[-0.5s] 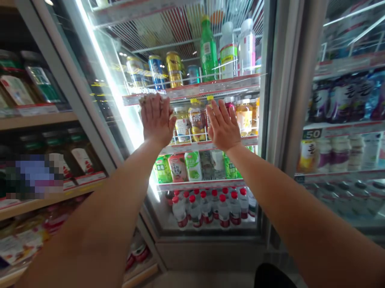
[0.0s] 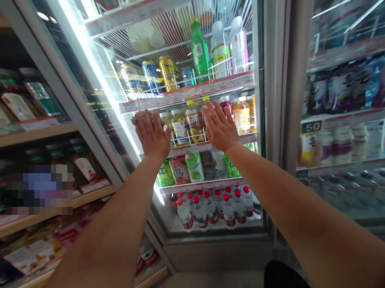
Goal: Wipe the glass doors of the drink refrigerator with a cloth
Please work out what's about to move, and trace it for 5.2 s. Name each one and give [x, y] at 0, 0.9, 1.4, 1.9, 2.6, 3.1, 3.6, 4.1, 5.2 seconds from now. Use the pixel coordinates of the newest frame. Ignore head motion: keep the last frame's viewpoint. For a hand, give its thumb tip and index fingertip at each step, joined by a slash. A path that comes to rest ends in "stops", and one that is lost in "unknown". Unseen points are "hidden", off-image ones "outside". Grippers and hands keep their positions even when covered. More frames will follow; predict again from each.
beige cleaning cloth: [144, 121] [127, 114] [183, 115] [144, 118] [146, 129] [183, 146] [137, 136] [183, 127] [192, 134]
left hand: [171, 129]/[157, 112] [148, 113]/[131, 105] [200, 134]/[200, 114] [170, 128]/[159, 110] [165, 139]/[161, 124] [198, 162]/[197, 145] [158, 145]/[152, 131] [200, 140]/[198, 122] [158, 137]/[144, 126]
right hand: [208, 126]/[201, 106] [208, 127]/[201, 107] [206, 128]/[201, 107] [205, 127]/[200, 107] [205, 128]/[200, 108] [205, 127]/[200, 108] [205, 127]/[200, 107] [205, 127]/[200, 107] [200, 142]/[190, 132]

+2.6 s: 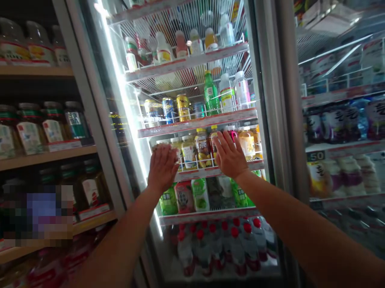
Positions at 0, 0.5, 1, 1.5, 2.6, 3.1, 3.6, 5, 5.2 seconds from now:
beige cleaning cloth: [162, 154] [195, 171] [153, 160] [196, 153] [205, 159] [191, 184] [212, 155] [204, 180] [203, 180]
left hand: [178, 164]/[176, 149] [208, 188]/[208, 170] [171, 169]/[167, 155] [211, 165]/[210, 149] [172, 162]/[161, 151] stops
right hand: [217, 154]/[213, 137] [217, 154]/[213, 137] [217, 154]/[213, 136] [217, 154]/[213, 136] [213, 168]/[203, 158] [206, 197]/[191, 189] [218, 170]/[207, 156] [210, 197]/[199, 184] [209, 200]/[198, 187]

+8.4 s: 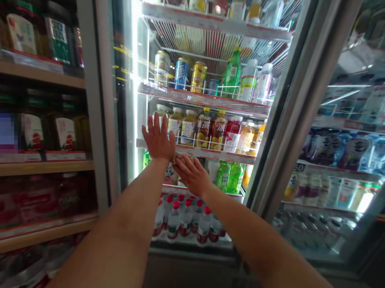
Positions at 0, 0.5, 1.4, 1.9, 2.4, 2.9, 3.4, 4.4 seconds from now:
beige cleaning cloth: [179, 161] [222, 125] [224, 134] [206, 149] [187, 153] [185, 154] [192, 155] [195, 141]
left hand: [173, 132]/[165, 116] [174, 132]/[166, 116] [179, 146]/[172, 130] [183, 148]/[172, 131] [183, 148]/[171, 132] [181, 151]/[177, 134] [203, 176]/[210, 161] [205, 155]/[207, 141]
right hand: [181, 179]/[172, 167] [222, 144]/[215, 131] [214, 150]/[217, 134] [202, 165]/[200, 151] [187, 171]/[182, 157] [185, 172]/[180, 158] [184, 173]/[177, 157] [228, 171]/[224, 157]

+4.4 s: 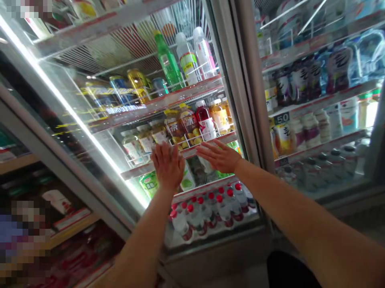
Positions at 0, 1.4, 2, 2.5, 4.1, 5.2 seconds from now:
beige cleaning cloth: [163, 152] [153, 166] [141, 177] [143, 159] hidden [126, 155]
left hand: [182, 159]/[176, 145] [170, 173]/[167, 160] [158, 177]/[142, 166] [161, 165]/[152, 151] unknown

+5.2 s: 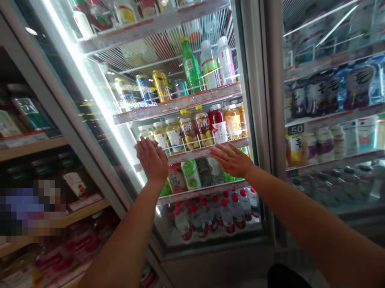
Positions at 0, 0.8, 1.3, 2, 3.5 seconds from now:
beige cleaning cloth: [145, 146] [147, 156] [141, 146] [172, 145] [163, 167]
left hand: [162, 149]/[148, 138] [164, 159]/[152, 147] [158, 146]/[143, 135] [184, 154]/[180, 138] [174, 169]/[168, 157]
right hand: [221, 163]/[209, 154] [220, 163]/[209, 154] [221, 163]/[209, 154] [221, 164]/[208, 155] [206, 169]/[198, 154]

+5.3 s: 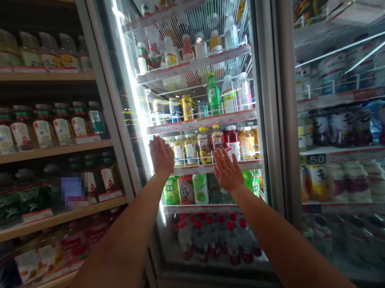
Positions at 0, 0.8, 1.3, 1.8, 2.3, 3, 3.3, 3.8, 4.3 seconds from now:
beige cleaning cloth: [158, 146] [205, 154] [197, 154] [186, 148] [210, 94] [158, 135] [219, 101] [234, 97] [170, 138]
left hand: [170, 145]/[159, 136] [211, 160]/[201, 147] [200, 172]/[193, 155] [169, 159]/[158, 149] [168, 160]/[156, 149] [167, 161]/[151, 152] [167, 161]/[151, 152] [153, 147]/[143, 137] [154, 147]/[144, 137]
right hand: [214, 167]/[214, 152] [220, 167]/[214, 151] [198, 162]/[195, 152] [186, 162]/[180, 148] [207, 105]/[204, 89] [162, 143]/[153, 134] [213, 103]/[213, 86] [225, 100]/[234, 83] [169, 151]/[162, 138]

